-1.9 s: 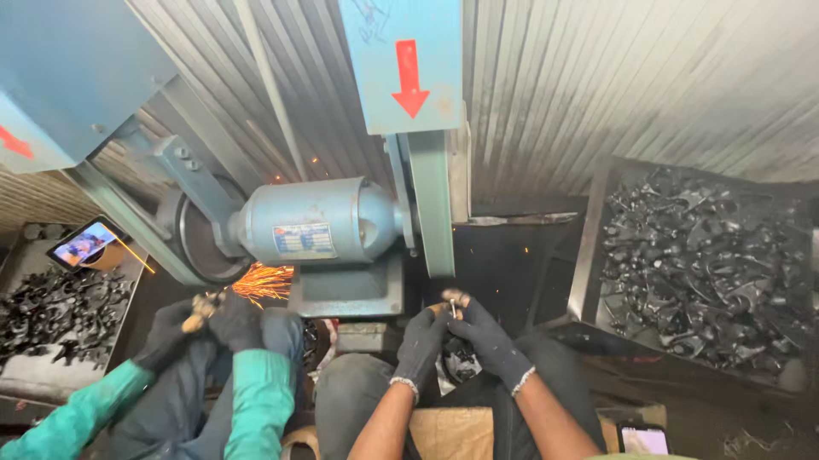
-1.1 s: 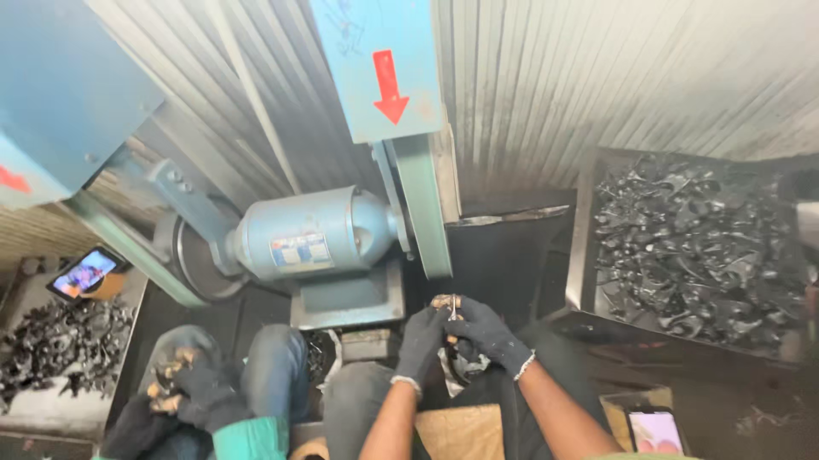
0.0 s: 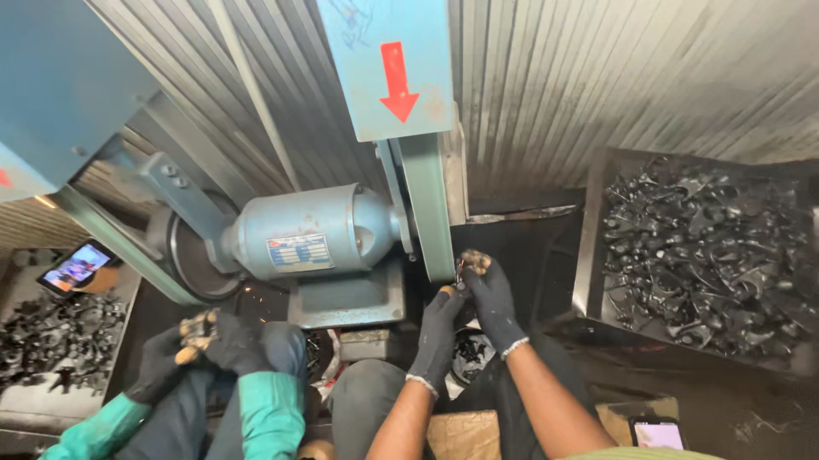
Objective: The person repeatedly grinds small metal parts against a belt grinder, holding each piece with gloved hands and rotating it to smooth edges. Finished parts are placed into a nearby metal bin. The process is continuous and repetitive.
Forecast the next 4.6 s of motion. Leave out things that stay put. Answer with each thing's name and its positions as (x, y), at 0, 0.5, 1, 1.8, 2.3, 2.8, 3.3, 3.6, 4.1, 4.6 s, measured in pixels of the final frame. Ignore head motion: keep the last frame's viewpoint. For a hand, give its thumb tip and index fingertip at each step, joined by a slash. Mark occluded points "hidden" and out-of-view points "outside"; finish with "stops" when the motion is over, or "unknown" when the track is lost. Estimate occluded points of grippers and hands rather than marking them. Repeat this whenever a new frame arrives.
small dark metal part: hidden hidden hidden (592, 294) (468, 325) (431, 308) (471, 312) (441, 303) (464, 315) (467, 295)
left hand: (458, 296)/(471, 293) (463, 328)/(456, 316) (496, 348)/(489, 342) (519, 360)/(520, 331) (458, 337)/(452, 309) (422, 314)/(422, 321) (461, 319)/(461, 300) (435, 305)/(434, 301) (457, 324)/(456, 303) (460, 294)/(455, 296)
right hand: (469, 271)/(470, 256) (566, 294)/(580, 283) (618, 283)/(640, 260) (593, 287)/(610, 265) (476, 328)/(468, 324) (438, 310)/(436, 312) (482, 320)/(477, 312) (456, 303)/(449, 299) (476, 324)/(475, 316) (478, 295)/(473, 288)

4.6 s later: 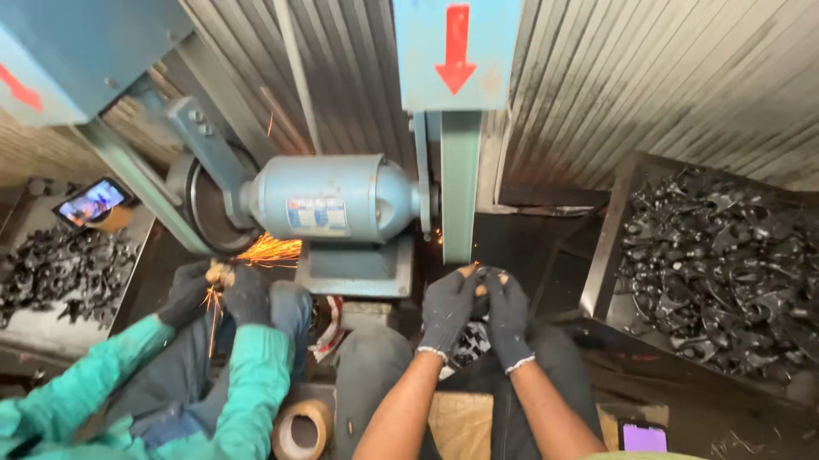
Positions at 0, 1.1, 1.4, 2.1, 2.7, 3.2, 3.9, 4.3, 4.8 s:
small dark metal part: (481, 276) (466, 286) (469, 277) (470, 276) (456, 293) (456, 277) (482, 276) (460, 305) (452, 293)
left hand: (475, 273)/(469, 275) (463, 283)/(455, 298) (467, 282)/(466, 277) (466, 278)/(465, 290) (447, 290)/(446, 291) (452, 279)/(447, 288) (481, 280)/(480, 280) (453, 310)/(454, 299) (447, 291)/(455, 288)
right hand: (492, 277)/(488, 270) (470, 287)/(472, 292) (475, 288)/(475, 282) (476, 281)/(470, 288) (466, 293)/(462, 299) (465, 277)/(462, 282) (493, 274)/(488, 273) (460, 321)/(463, 292) (444, 298)/(436, 289)

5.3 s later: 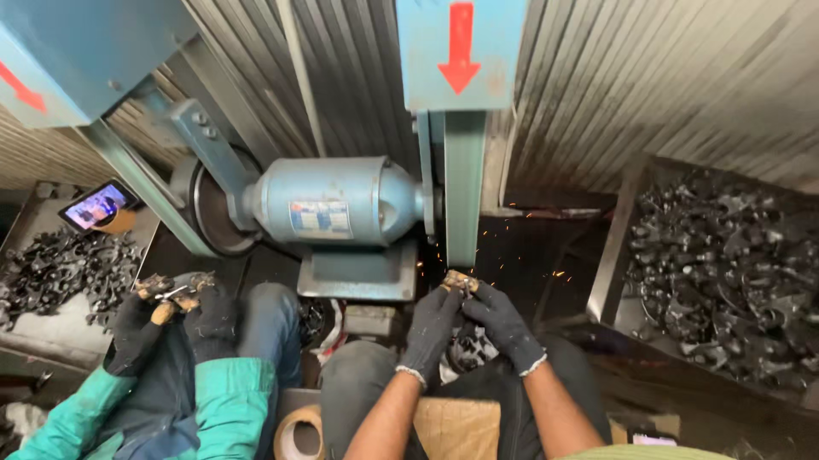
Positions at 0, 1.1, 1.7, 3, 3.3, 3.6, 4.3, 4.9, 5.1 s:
small dark metal part: hidden hidden hidden hidden (577, 290) (475, 308) (458, 286) (451, 280) (468, 280)
left hand: (455, 298)/(459, 304) (451, 289)/(456, 297) (474, 302)/(478, 311) (502, 334)/(491, 329) (507, 327)/(513, 310) (468, 314)/(466, 290) (452, 282)/(448, 299) (444, 282)/(441, 284) (461, 280)/(461, 288)
right hand: (464, 305)/(453, 287) (457, 291)/(446, 283) (482, 293)/(480, 273) (629, 296)/(633, 286) (586, 293)/(589, 279) (483, 317)/(477, 308) (464, 288)/(460, 288) (460, 285)/(450, 283) (480, 282)/(470, 281)

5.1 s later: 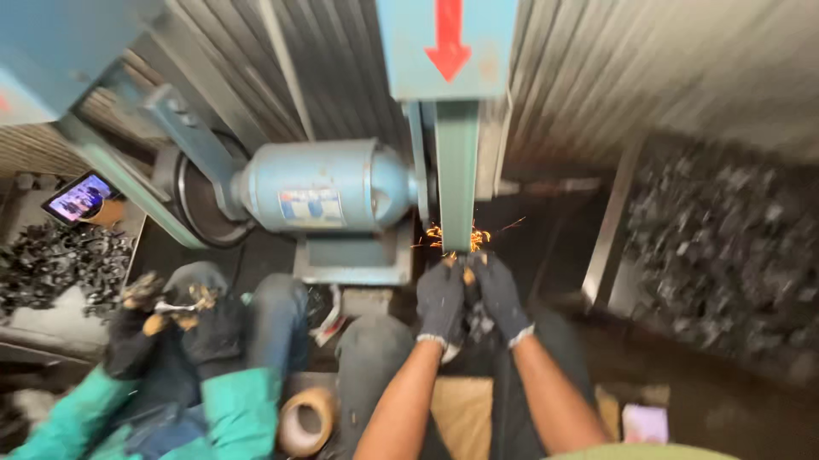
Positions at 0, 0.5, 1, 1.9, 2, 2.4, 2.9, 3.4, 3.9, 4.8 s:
small dark metal part: (465, 262) (458, 267) (495, 269) (464, 267) (472, 261) (466, 273) (454, 262) (465, 257) (474, 265) (452, 267)
left hand: (457, 262)/(458, 270) (447, 266)/(444, 260) (487, 278)/(482, 268) (464, 268)/(459, 277) (467, 259)/(464, 267) (460, 282)/(460, 268) (444, 267)/(439, 275) (459, 264)/(459, 267) (467, 269)/(461, 265) (442, 272)/(452, 285)
right hand: (477, 264)/(466, 262) (466, 271)/(457, 266) (500, 273)/(501, 261) (474, 270)/(470, 270) (478, 265)/(474, 265) (475, 275)/(468, 279) (461, 259)/(456, 268) (478, 255)/(473, 255) (481, 277)/(489, 249) (452, 275)/(440, 269)

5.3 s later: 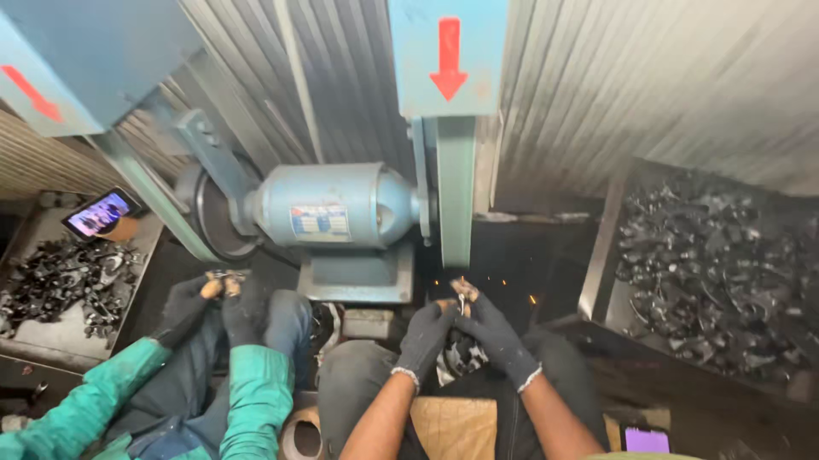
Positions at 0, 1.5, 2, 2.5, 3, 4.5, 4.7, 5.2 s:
small dark metal part: (461, 303) (468, 296) (472, 275) hidden hidden hidden hidden hidden
small dark metal part: hidden hidden hidden hidden (520, 311) (448, 287) (462, 285) (466, 296)
left hand: (453, 308)/(454, 306) (466, 304)/(471, 306) (472, 286)/(481, 284) (472, 322)/(466, 310) (500, 337)/(502, 315) (442, 287)/(440, 281) (453, 286)/(455, 291) (463, 300)/(463, 285)
right hand: (458, 315)/(459, 282) (475, 295)/(476, 284) (480, 259)/(479, 248) (638, 302)/(680, 300) (544, 312)/(550, 304) (459, 292)/(451, 287) (471, 285)/(465, 285) (474, 306)/(471, 296)

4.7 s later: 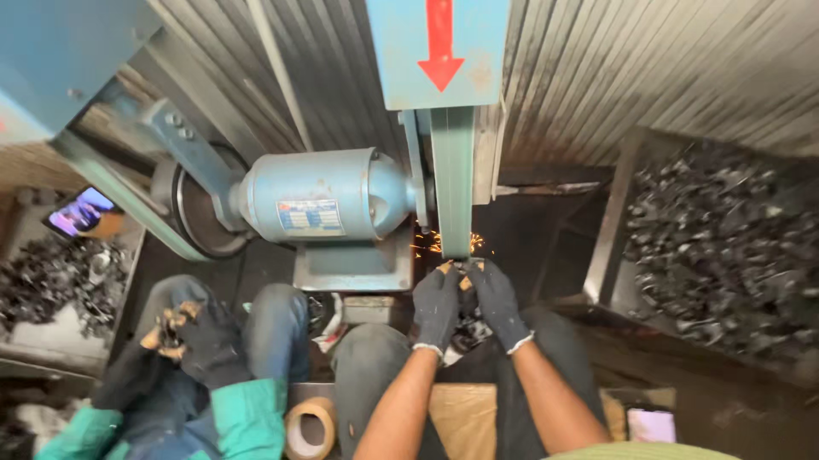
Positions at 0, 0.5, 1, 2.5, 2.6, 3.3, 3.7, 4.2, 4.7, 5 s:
small dark metal part: (462, 268) (467, 282) (454, 270) (461, 270) (467, 272) (461, 278) (461, 300) (451, 271) (465, 285) (452, 273)
left hand: (453, 271)/(455, 275) (463, 287)/(463, 271) (447, 273)/(448, 270) (454, 274)/(449, 277) (460, 276)/(458, 277) (462, 281)/(455, 277) (458, 299)/(468, 300) (443, 280)/(452, 290) (457, 287)/(459, 283) (450, 271)/(445, 287)
right hand: (471, 268)/(465, 267) (475, 291)/(472, 279) (466, 275)/(461, 278) (470, 272)/(465, 274) (478, 273)/(472, 271) (466, 296)/(468, 277) (463, 313)/(453, 288) (448, 282)/(439, 276) (465, 299)/(463, 267) (451, 274)/(445, 273)

